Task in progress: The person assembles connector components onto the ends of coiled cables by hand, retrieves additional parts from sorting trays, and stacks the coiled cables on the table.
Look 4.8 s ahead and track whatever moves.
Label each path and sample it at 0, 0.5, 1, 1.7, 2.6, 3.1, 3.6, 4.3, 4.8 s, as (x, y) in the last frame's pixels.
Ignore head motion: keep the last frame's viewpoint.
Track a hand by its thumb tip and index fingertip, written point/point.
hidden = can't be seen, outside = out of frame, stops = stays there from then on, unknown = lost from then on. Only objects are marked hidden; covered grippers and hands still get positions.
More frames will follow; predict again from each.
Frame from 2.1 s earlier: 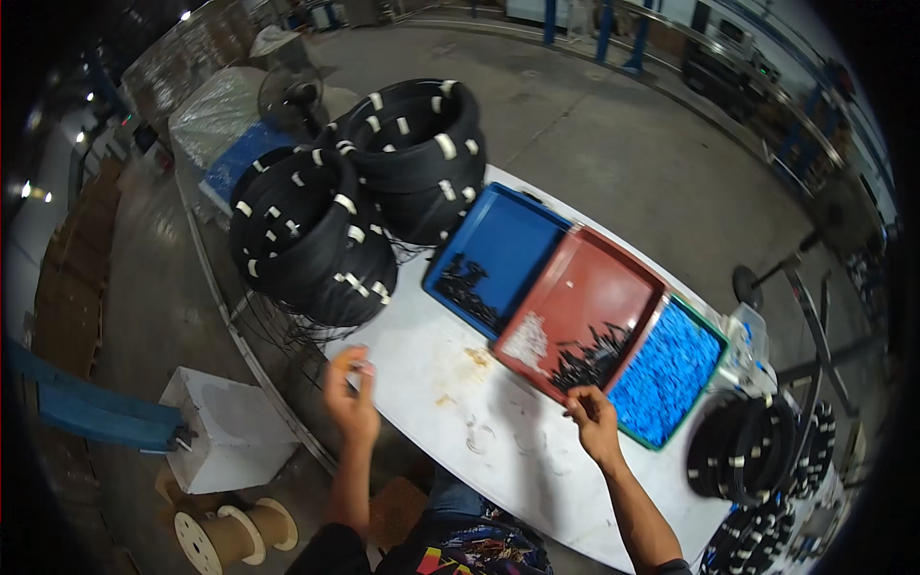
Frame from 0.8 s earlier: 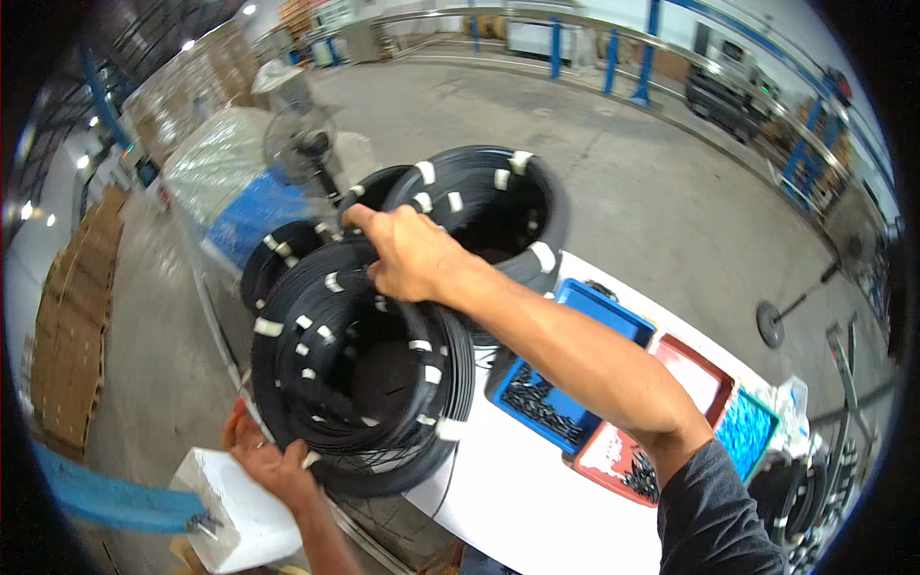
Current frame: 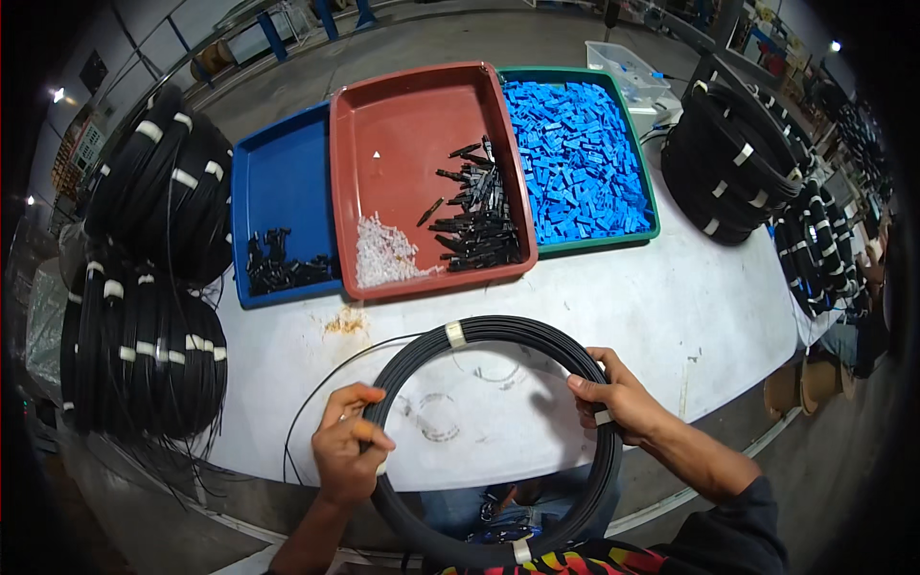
coiled black cable with tape bands: (492, 438) (489, 438) (463, 449) (470, 446) (467, 448) (457, 453) (477, 446) (474, 437) (471, 430)
left hand: (385, 445)/(388, 444) (428, 372)/(450, 366) (432, 370)/(438, 357) (303, 412)/(293, 405) (391, 417)/(368, 384) (393, 394)/(392, 360) (475, 362)/(492, 346) (311, 311)/(310, 298) (303, 273)/(302, 258)
right hand: (566, 381)/(575, 367) (557, 479)/(578, 466) (556, 497)/(569, 490) (476, 322)/(481, 314) (497, 274)/(502, 254) (386, 311)/(378, 277) (437, 291)/(444, 279) (453, 308)/(455, 306) (451, 316)/(452, 310)

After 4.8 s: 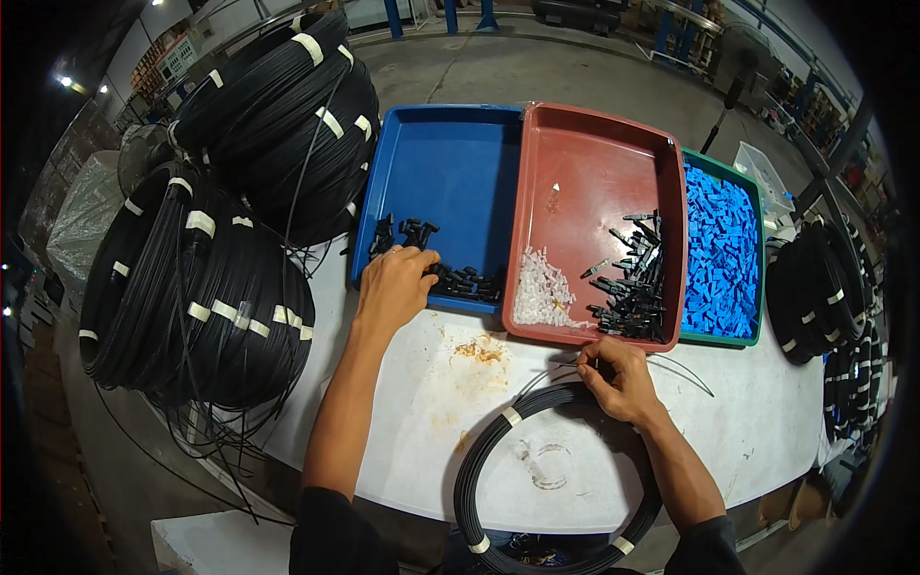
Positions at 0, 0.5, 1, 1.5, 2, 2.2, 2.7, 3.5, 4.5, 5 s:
short black connector boot: hidden (423, 253) (559, 342) (576, 367) (579, 372) hidden hidden hidden hidden hidden
short black connector boot: hidden hidden hidden hidden hidden hidden hidden (496, 262) (592, 346) (597, 356)
left hand: (429, 274)/(432, 258) (431, 262)/(428, 248) (563, 348)/(564, 336) (570, 371)/(574, 362) (574, 373)/(576, 366) (555, 349)/(556, 342) (428, 263)/(437, 247) (492, 264)/(489, 254) (584, 351)/(586, 341) (586, 362)/(590, 353)
right hand: (584, 370)/(586, 364) (580, 375)/(580, 366) (622, 366)/(623, 363) (608, 376)/(613, 373) (609, 376)/(614, 373) (616, 376)/(621, 374) (614, 374)/(618, 372) (610, 375)/(613, 369) (626, 361)/(630, 357) (626, 366)/(628, 364)

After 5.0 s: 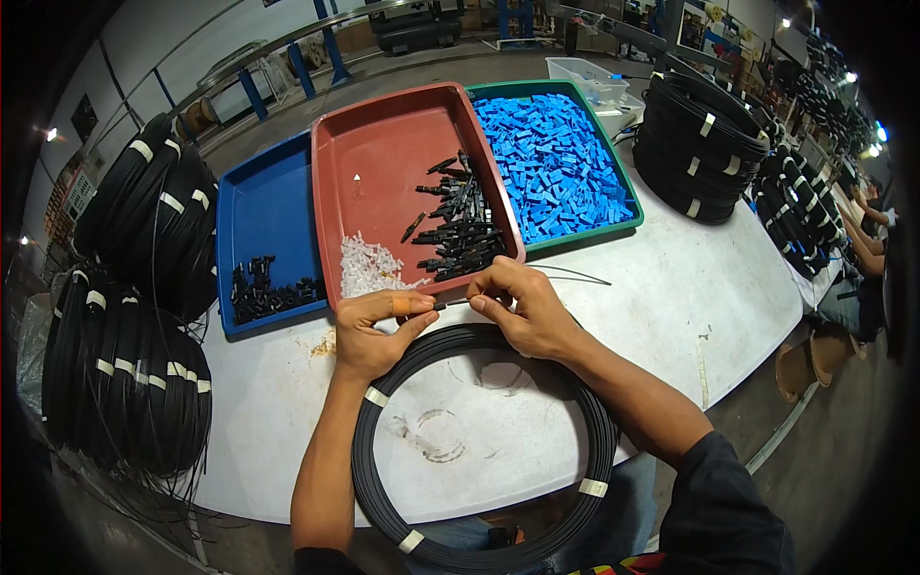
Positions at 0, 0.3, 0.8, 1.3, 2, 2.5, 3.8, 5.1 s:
coiled black cable with tape bands: (484, 448) (481, 448) (482, 450) (481, 450) (483, 456) (484, 445) (473, 414) (482, 449)
short black connector boot: (438, 305) (440, 309) (452, 314) (450, 314) (455, 331) (462, 326) hidden hidden
left hand: (431, 316)/(429, 305) (433, 319)/(431, 306) (446, 327)/(445, 315) (437, 323)/(436, 314) (447, 334)/(444, 331) (426, 324)/(425, 299) (418, 233)/(422, 231) (449, 317)/(458, 292)
right hand: (473, 301)/(478, 299) (473, 305)/(477, 302) (472, 313)/(474, 305) (460, 330)/(453, 305) (470, 336)/(460, 325) (469, 332)/(464, 323) (473, 339)/(468, 330) (469, 327)/(466, 318)

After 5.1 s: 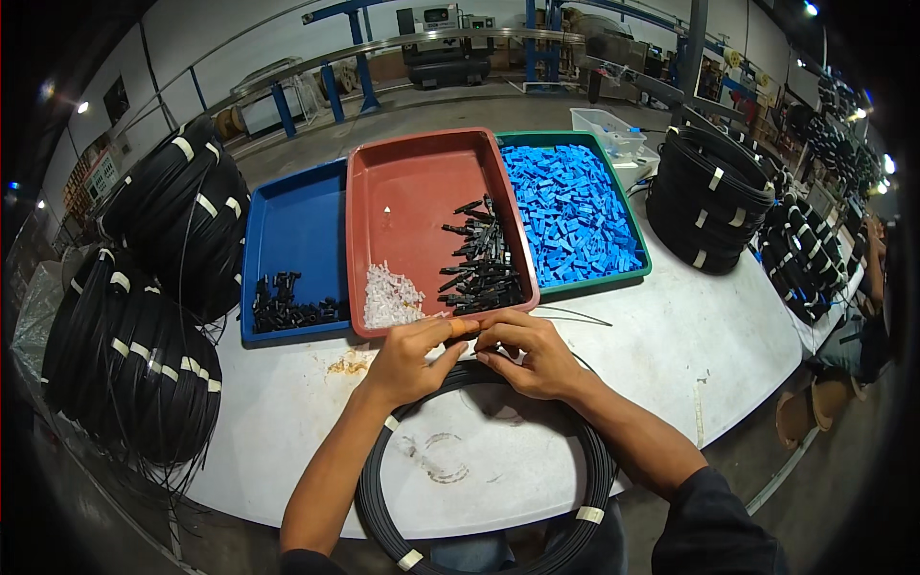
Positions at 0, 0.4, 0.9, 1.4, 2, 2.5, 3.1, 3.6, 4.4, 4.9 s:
long black connector body: (463, 336) (461, 343) (444, 340) (451, 336) (449, 341) (453, 342) (463, 348) stops
left hand: (465, 347)/(475, 324) (462, 346)/(473, 327) (455, 340)/(465, 322) (456, 343)/(457, 309) (460, 348)/(454, 308) (459, 348)/(455, 314) (464, 355)/(468, 342) (461, 359)/(464, 349) (462, 351)/(460, 340) (463, 355)/(465, 341)

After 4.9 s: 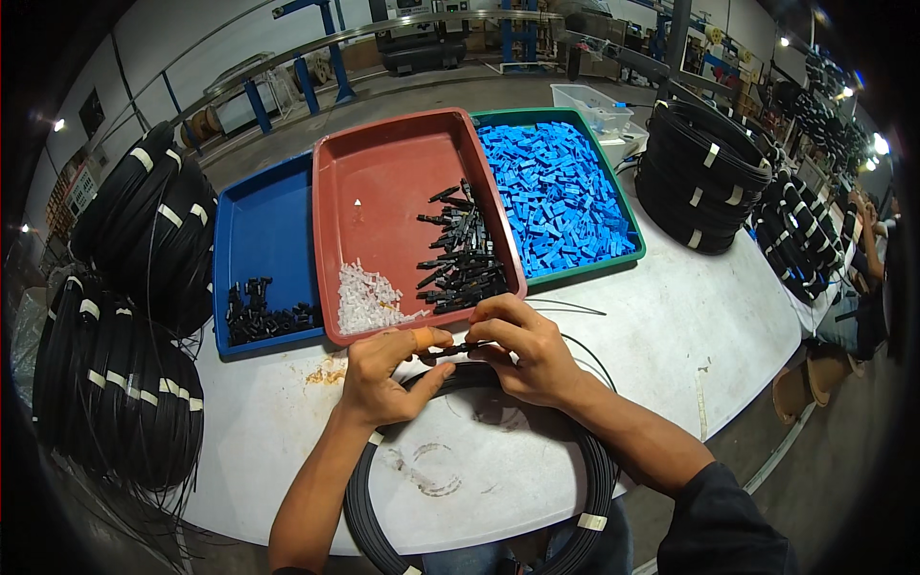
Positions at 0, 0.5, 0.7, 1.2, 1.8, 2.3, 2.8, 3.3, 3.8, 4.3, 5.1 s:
left hand: (447, 361)/(448, 346) (444, 360)/(447, 354) (446, 361)/(449, 356) (448, 360)/(449, 356) (449, 361)/(451, 358) (449, 364)/(450, 362) (447, 357)/(448, 339) (445, 359)/(445, 329) (432, 342)/(428, 303) (373, 314)/(382, 301) (385, 295)/(391, 286)
right hand: (478, 353)/(473, 338) (472, 356)/(470, 339) (472, 359)/(468, 341) (475, 355)/(471, 337) (471, 355)/(474, 339) (469, 362)/(472, 342) (479, 359)/(462, 345) (494, 358)/(455, 344) (482, 362)/(457, 350) (479, 357)/(460, 349) (487, 363)/(469, 353)

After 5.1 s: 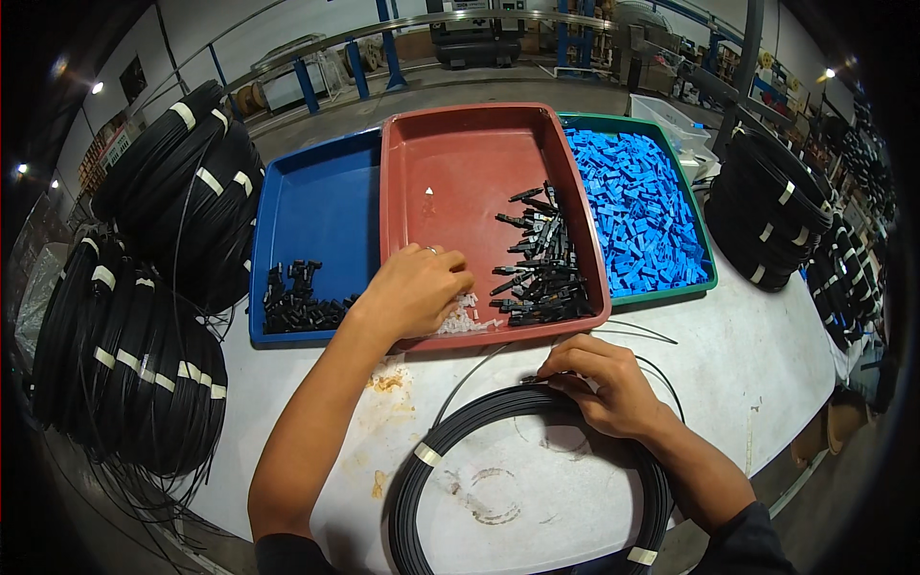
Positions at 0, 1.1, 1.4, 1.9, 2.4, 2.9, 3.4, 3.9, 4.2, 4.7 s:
long black connector body: (532, 379) (529, 380) (526, 383) (528, 381) (528, 382) (529, 379) (548, 336) (547, 349) stops
small translucent white cap: hidden hidden hidden hidden hidden (474, 280) (512, 312) (534, 352) stops
left hand: (450, 297)/(457, 288) (446, 312)/(458, 303) (452, 326)/(450, 315) (455, 315)/(462, 309) (449, 306)/(455, 303) (467, 289)/(474, 276) (503, 312)/(505, 300) (530, 360)/(525, 347) stops
right hand: (559, 384)/(544, 373) (555, 385)/(542, 375) (554, 387)/(540, 376) (556, 387)/(542, 377) (557, 386)/(543, 376) (554, 382)/(542, 373) (557, 344)/(562, 331) (561, 358)/(563, 345) stops

